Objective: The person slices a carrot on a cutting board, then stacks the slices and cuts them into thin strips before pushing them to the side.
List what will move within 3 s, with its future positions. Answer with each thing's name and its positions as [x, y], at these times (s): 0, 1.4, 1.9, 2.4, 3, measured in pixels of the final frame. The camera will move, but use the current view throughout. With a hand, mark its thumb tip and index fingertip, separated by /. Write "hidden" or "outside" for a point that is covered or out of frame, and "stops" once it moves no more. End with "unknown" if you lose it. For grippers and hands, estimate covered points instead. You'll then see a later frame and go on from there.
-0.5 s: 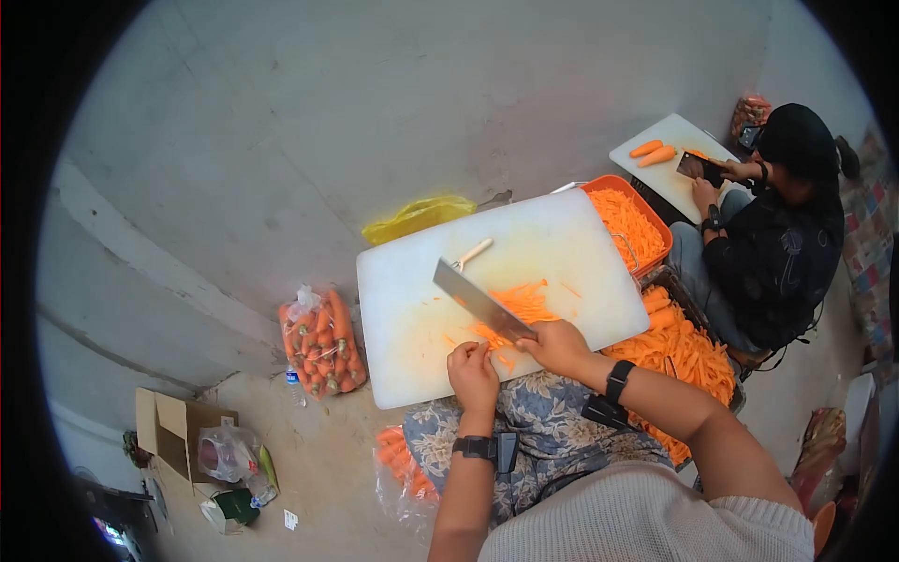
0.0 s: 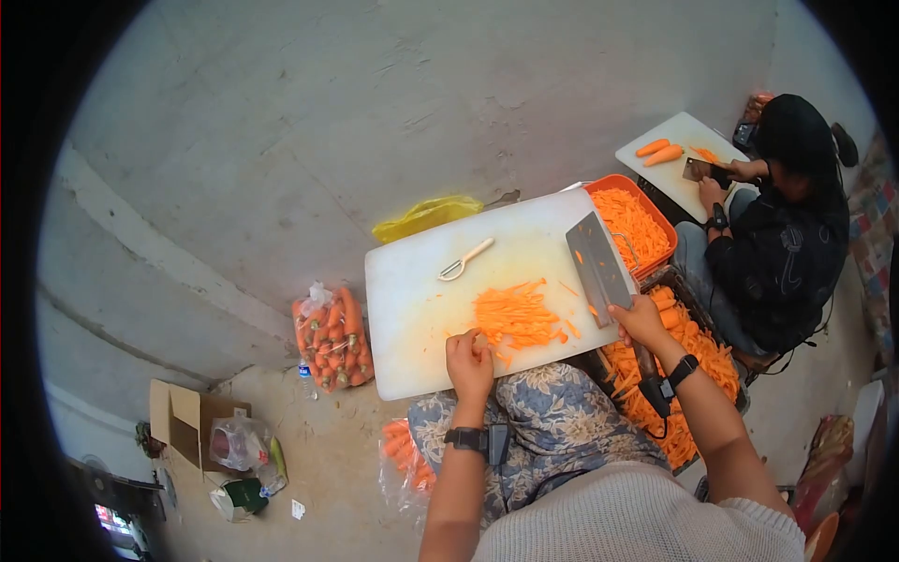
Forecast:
steel cleaver: [598, 267] [518, 288] [605, 304] [561, 302] [524, 286]
pile of thin carrot strips: [515, 316] [525, 319] [519, 318] [514, 315] [517, 295]
left hand: [484, 348]/[476, 330] [507, 309]/[482, 294] [573, 353]/[522, 310] [528, 327]/[479, 302] [539, 298]/[507, 282]
right hand: [610, 308]/[613, 312] [564, 325]/[572, 322] [617, 338]/[618, 346] [573, 338]/[578, 342] [543, 332]/[551, 337]

